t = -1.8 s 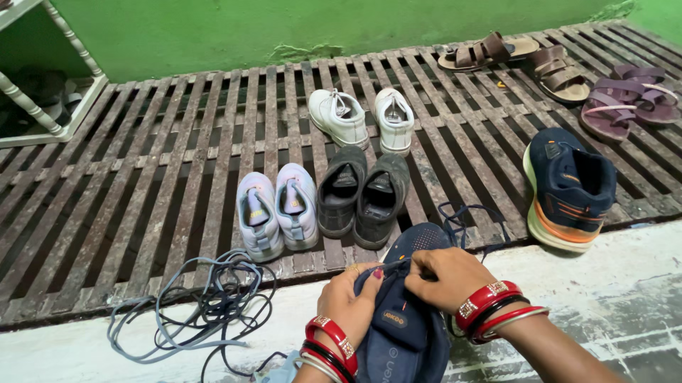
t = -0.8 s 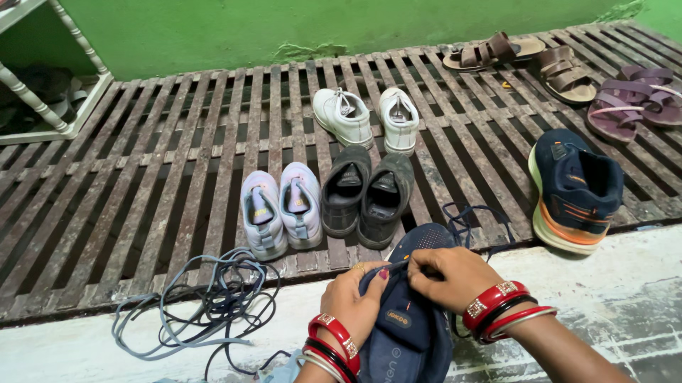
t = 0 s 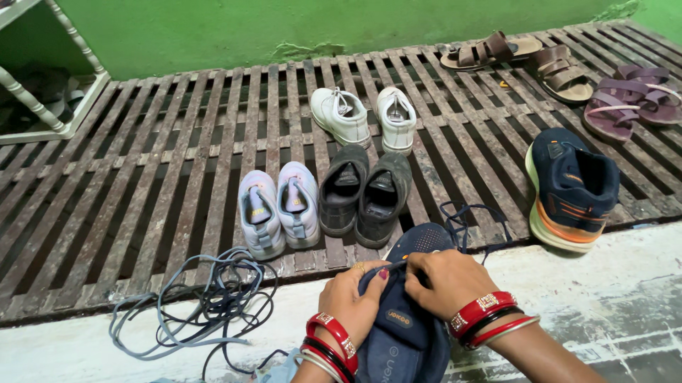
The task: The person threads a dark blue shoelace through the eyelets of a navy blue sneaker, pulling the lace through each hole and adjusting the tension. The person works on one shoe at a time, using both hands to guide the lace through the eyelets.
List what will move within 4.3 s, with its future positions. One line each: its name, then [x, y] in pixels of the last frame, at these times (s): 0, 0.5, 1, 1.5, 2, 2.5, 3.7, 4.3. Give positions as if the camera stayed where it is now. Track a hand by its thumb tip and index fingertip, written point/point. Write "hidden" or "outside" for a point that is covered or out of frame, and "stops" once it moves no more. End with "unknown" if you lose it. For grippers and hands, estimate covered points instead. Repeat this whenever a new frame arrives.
left hand: [383, 275]/[384, 269] [382, 272]/[384, 264] [384, 272]/[384, 265] [384, 272]/[382, 268] [383, 273]/[382, 267] [378, 271]/[376, 267] [403, 277]/[396, 264] [388, 261]/[399, 264]

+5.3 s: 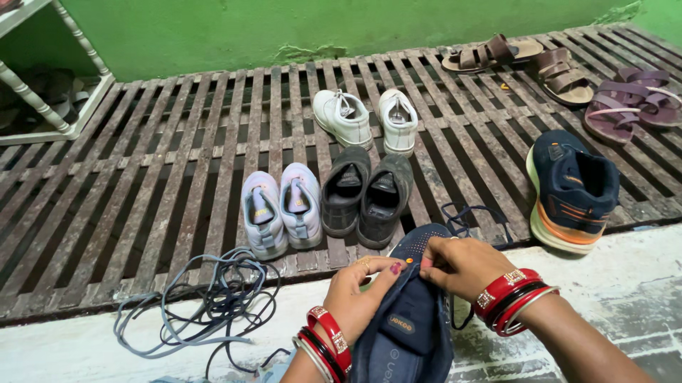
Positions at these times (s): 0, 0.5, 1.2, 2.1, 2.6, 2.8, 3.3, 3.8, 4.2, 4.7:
dark blue shoelace: [460, 223] [456, 222] [402, 262] [407, 265] [407, 263] [404, 263] [399, 264] [404, 264] stops
left hand: [395, 271]/[402, 269] [371, 251]/[375, 239] [301, 216]/[291, 192] [379, 278]/[376, 261] [369, 256]/[369, 265] [360, 239]/[369, 249] [291, 216]/[305, 214] [351, 247]/[323, 232] [376, 266]/[357, 225] [370, 266]/[368, 275]
right hand: [425, 273]/[432, 265] [428, 271]/[430, 257] [442, 221]/[444, 218] [419, 249]/[409, 240] [427, 258]/[419, 246] [430, 260]/[421, 247] [431, 258]/[429, 247] [422, 247]/[428, 238] [420, 255]/[416, 244] [423, 249]/[418, 238]

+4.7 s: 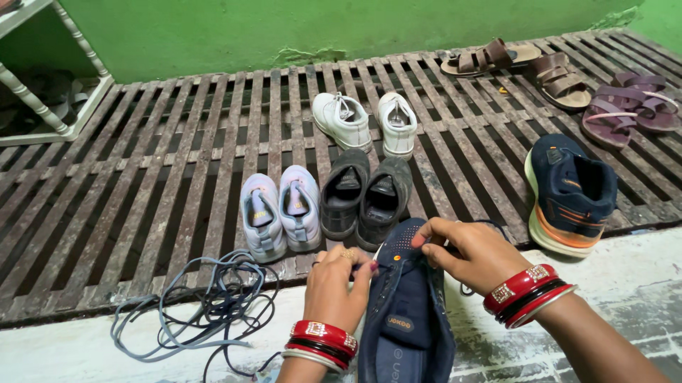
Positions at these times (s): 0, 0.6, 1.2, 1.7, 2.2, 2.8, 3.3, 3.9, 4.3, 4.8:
dark blue shoelace: [406, 265] [399, 266] [333, 259] [420, 239] [397, 218] [393, 238] [386, 215] [392, 243] [394, 239] [373, 268]
left hand: [370, 267]/[368, 276] [323, 229]/[331, 233] [412, 274]/[406, 263] [357, 236]/[348, 271] [285, 219]/[306, 233] [396, 259]/[384, 232] [321, 226]/[339, 243] [399, 269]/[381, 222] [373, 254]/[371, 258] [396, 263]/[390, 243]
right hand: [423, 251]/[418, 240] [429, 254]/[429, 244] [412, 255]/[402, 252] [476, 177]/[463, 181] [481, 175]/[470, 181] [422, 218]/[406, 217] [457, 200]/[440, 199] [416, 236]/[402, 234] [423, 236]/[413, 237] [411, 250]/[401, 250]

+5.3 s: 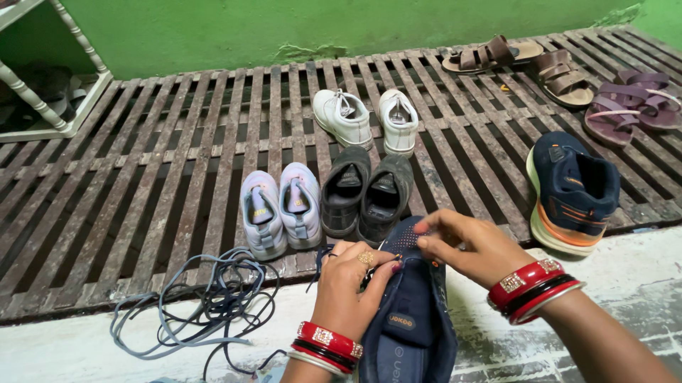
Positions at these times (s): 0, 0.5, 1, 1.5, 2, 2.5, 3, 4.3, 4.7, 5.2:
dark blue shoelace: [368, 277] [325, 259] [327, 260] [328, 259] [328, 260] [326, 260] [321, 266] stops
left hand: [396, 266]/[392, 263] [400, 273]/[402, 263] [406, 280]/[410, 275] [408, 279]/[405, 277] [402, 278]/[400, 275] [403, 283]/[398, 283] [396, 279]/[385, 279] [395, 283]/[384, 287] stops
right hand: [419, 243]/[420, 234] [427, 293]/[443, 255] [437, 287]/[433, 251] [438, 285]/[427, 251] [428, 276]/[417, 242] [433, 299]/[430, 277] [414, 281]/[409, 274] [413, 278]/[405, 277] [410, 281]/[403, 279] [406, 276]/[410, 278]

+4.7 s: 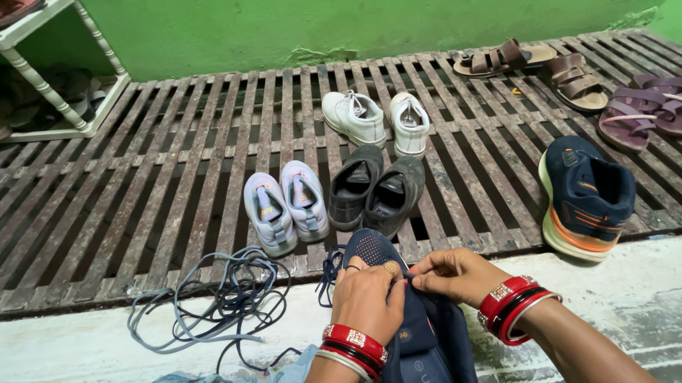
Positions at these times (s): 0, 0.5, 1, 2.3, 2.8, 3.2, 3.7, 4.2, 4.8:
dark blue shoelace: [330, 268] [329, 268] [424, 261] [421, 263] [466, 246] [421, 270] [458, 236] [424, 271] [452, 244]
left hand: [403, 284]/[396, 286] [402, 284]/[392, 285] [401, 285]/[392, 275] [414, 302]/[382, 251] [400, 302]/[381, 254] [401, 299]/[380, 250] [406, 301]/[363, 240] [405, 300]/[364, 240] [411, 304]/[358, 239]
right hand: [419, 283]/[411, 281] [414, 277]/[418, 279] [445, 243]/[444, 249] [429, 252]/[434, 260] [516, 193]/[522, 181] [424, 279]/[420, 265] [499, 202]/[493, 213] [424, 281]/[411, 257] [487, 217]/[484, 226]

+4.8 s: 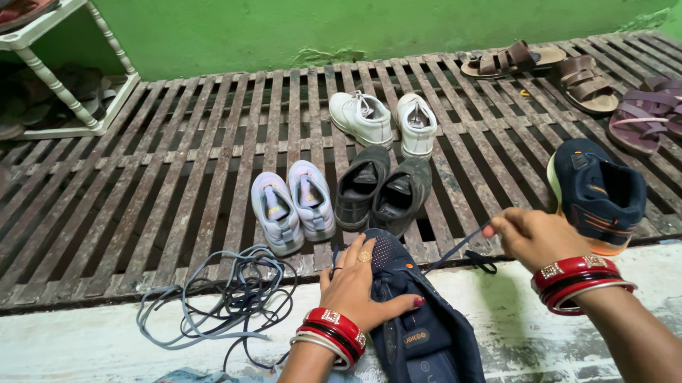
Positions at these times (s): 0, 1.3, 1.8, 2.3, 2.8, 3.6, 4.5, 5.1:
dark blue shoelace: [458, 248] [422, 277] [427, 274] [452, 256] [421, 272] [432, 263] [442, 249] [451, 234]
left hand: [417, 307]/[364, 241] [312, 275]/[308, 265] [405, 297]/[374, 272] [392, 294]/[372, 274] [368, 296]/[356, 295] [331, 244]/[330, 248] [313, 204]/[320, 189] [312, 216]/[313, 205]
right hand: [494, 221]/[491, 230] [436, 286]/[441, 281] [441, 278]/[442, 275] [479, 243]/[489, 243] [433, 276]/[430, 267] [446, 239]/[440, 241] [480, 203]/[456, 190] [506, 186]/[482, 165]

